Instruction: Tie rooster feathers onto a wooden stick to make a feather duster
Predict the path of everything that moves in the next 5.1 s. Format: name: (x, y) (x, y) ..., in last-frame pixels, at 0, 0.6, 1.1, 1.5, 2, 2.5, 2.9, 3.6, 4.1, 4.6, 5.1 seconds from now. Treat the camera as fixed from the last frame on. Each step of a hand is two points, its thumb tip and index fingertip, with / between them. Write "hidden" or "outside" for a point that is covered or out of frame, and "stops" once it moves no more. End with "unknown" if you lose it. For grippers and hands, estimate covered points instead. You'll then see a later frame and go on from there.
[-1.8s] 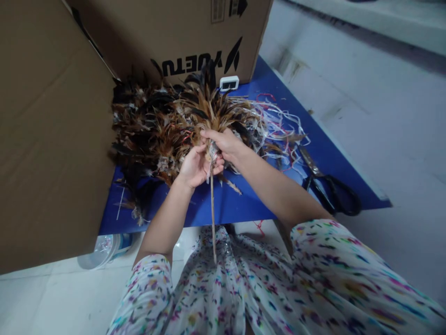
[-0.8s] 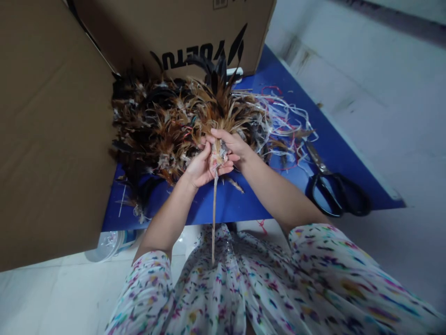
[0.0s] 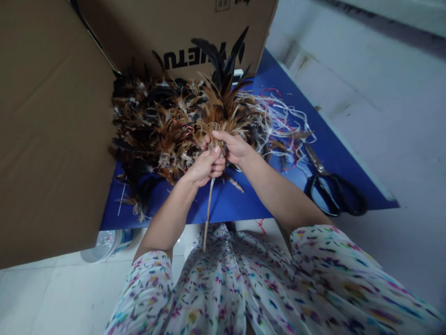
bunch of rooster feathers on a wooden stick: (221, 119) (220, 120) (226, 120) (222, 120) (211, 119) (176, 115) (175, 115) (176, 114) (179, 117) (192, 121) (193, 122)
small golden-brown feather tuft: hidden hidden hidden hidden hidden hidden hidden hidden (216, 121) (213, 122) (203, 126)
left hand: (225, 143)/(217, 158) (223, 145)/(220, 154) (217, 143)/(230, 153) (219, 143)/(223, 154) (213, 139)/(211, 151) (184, 128)/(190, 138) (183, 128)/(188, 137) (182, 128)/(185, 140) (187, 129)/(187, 142) (197, 134)/(199, 145) (200, 134)/(202, 148)
right hand: (213, 130)/(211, 141) (205, 137)/(205, 145) (209, 137)/(203, 146) (206, 139)/(203, 148) (206, 132)/(206, 138) (234, 163)/(237, 161) (232, 143)/(221, 143) (224, 130)/(220, 125) (211, 129)/(216, 131) (207, 134)/(208, 125) (201, 138)/(201, 134)

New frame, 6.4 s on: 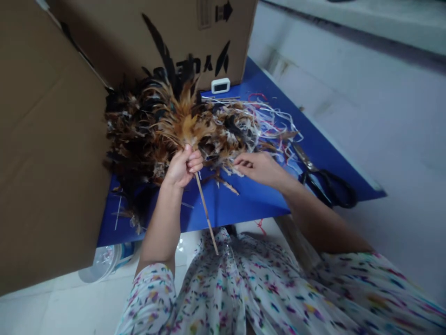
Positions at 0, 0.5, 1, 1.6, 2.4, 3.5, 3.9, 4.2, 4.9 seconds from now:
bunch of rooster feathers on a wooden stick: (185, 128) (198, 128) (203, 130) stops
white tying string: hidden hidden hidden hidden (284, 132) (282, 159) (275, 143) (270, 131) (291, 104)
grey-brown feather scraps: hidden (288, 133) (288, 133) (283, 130) (284, 140) (272, 147) (273, 141) (274, 136) (374, 80)
left hand: (193, 142)/(190, 153) (205, 146)/(201, 156) (209, 148)/(205, 158) (211, 150)/(203, 159) stops
right hand: (237, 166)/(234, 167) (296, 155)/(288, 154) (283, 149)/(282, 148) (293, 141)/(292, 139) (304, 129)/(310, 129) (307, 129)/(308, 128) (254, 148)/(259, 152) (279, 118)/(280, 121) (385, 46)/(382, 69)

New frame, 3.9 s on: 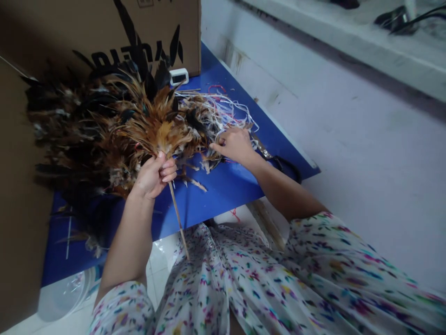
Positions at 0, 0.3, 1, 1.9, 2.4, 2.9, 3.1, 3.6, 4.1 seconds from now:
bunch of rooster feathers on a wooden stick: (159, 133) (157, 134) (158, 133) (150, 133) (146, 133) (144, 132) (143, 133) (150, 135) (148, 136)
white tying string: (233, 137) (228, 125) (235, 100) (191, 140) (184, 132) (176, 122) (175, 113) (170, 150) (167, 154)
grey-brown feather scraps: (231, 135) (231, 130) (293, 76) (227, 131) (232, 134) hidden hidden hidden hidden
left hand: (169, 152)/(161, 163) (169, 151)/(160, 164) (169, 152)/(160, 164) (161, 146)/(158, 160) (158, 145)/(154, 158) (156, 146)/(153, 159) (157, 147)/(153, 159) (161, 148)/(158, 160) (160, 148)/(159, 160)
right hand: (216, 143)/(222, 147) (234, 113)/(235, 116) (296, 44)/(300, 67) (220, 121)/(221, 123) (187, 158)/(187, 157) (185, 124)/(191, 127) (188, 112)/(195, 116) (174, 147)/(172, 149) (168, 147)/(170, 145)

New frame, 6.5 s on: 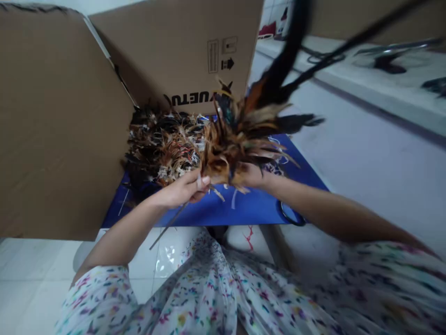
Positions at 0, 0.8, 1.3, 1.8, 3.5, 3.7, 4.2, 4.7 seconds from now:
bunch of rooster feathers on a wooden stick: (230, 154) (214, 157) (224, 163) (230, 166) (214, 161) (223, 160) (230, 193) (210, 161)
white tying string: (234, 195) (216, 184) (215, 186) (218, 188) (201, 183) (203, 185) (207, 192) (198, 180)
left hand: (214, 181)/(203, 189) (212, 168)/(198, 174) (217, 176)/(208, 183) (210, 188)/(211, 189) (203, 182)/(197, 185) (204, 187)/(201, 189) (211, 202)/(205, 203) (202, 177)/(195, 181)
right hand: (216, 179)/(217, 179) (220, 181)/(218, 182) (220, 187)/(218, 194) (222, 186)/(218, 191) (208, 183)/(206, 187) (206, 183)/(205, 184) (209, 190)/(213, 189) (200, 176)/(209, 181)

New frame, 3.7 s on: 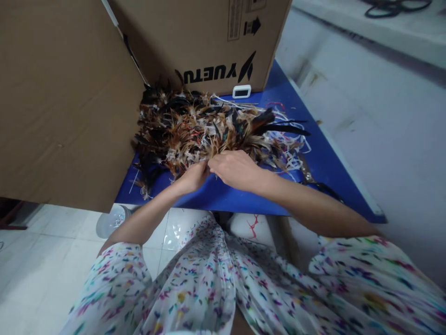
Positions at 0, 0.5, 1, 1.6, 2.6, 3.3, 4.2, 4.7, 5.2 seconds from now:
bunch of rooster feathers on a wooden stick: (233, 144) (237, 179) (219, 145) (215, 142) (220, 149) (223, 146) stops
white tying string: (209, 170) (213, 177) (205, 164) (211, 160) (212, 168) (214, 170) (219, 166) stops
left hand: (211, 172)/(208, 174) (216, 187)/(210, 188) (209, 161)/(201, 165) (212, 153)/(206, 161) (211, 163)/(209, 171) (217, 165)/(216, 167) stops
right hand: (213, 167)/(212, 169) (215, 175)/(220, 174) (207, 160)/(216, 166) (210, 161)/(216, 163) (213, 166)/(217, 169) (216, 167)/(222, 169) (223, 164)/(221, 166) (219, 162)/(219, 164) (225, 160)/(218, 158)

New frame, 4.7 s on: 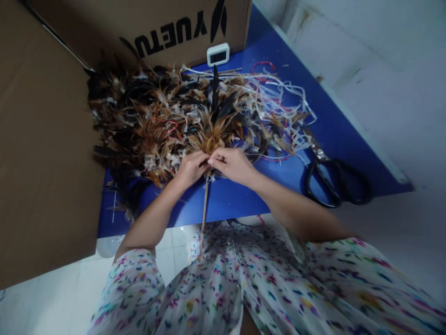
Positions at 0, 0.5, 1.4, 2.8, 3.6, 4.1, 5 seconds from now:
white tying string: (209, 167) (210, 165) (209, 169) (210, 162) (210, 160) stops
left hand: (211, 161)/(211, 164) (212, 164)/(209, 165) (212, 167)/(203, 164) (205, 169)/(209, 169) stops
right hand: (211, 161)/(210, 164) (217, 158)/(208, 156) (210, 170)/(210, 172) (214, 159)/(206, 160) (214, 155)/(207, 155) (216, 157)/(209, 155) (214, 155)/(213, 157)

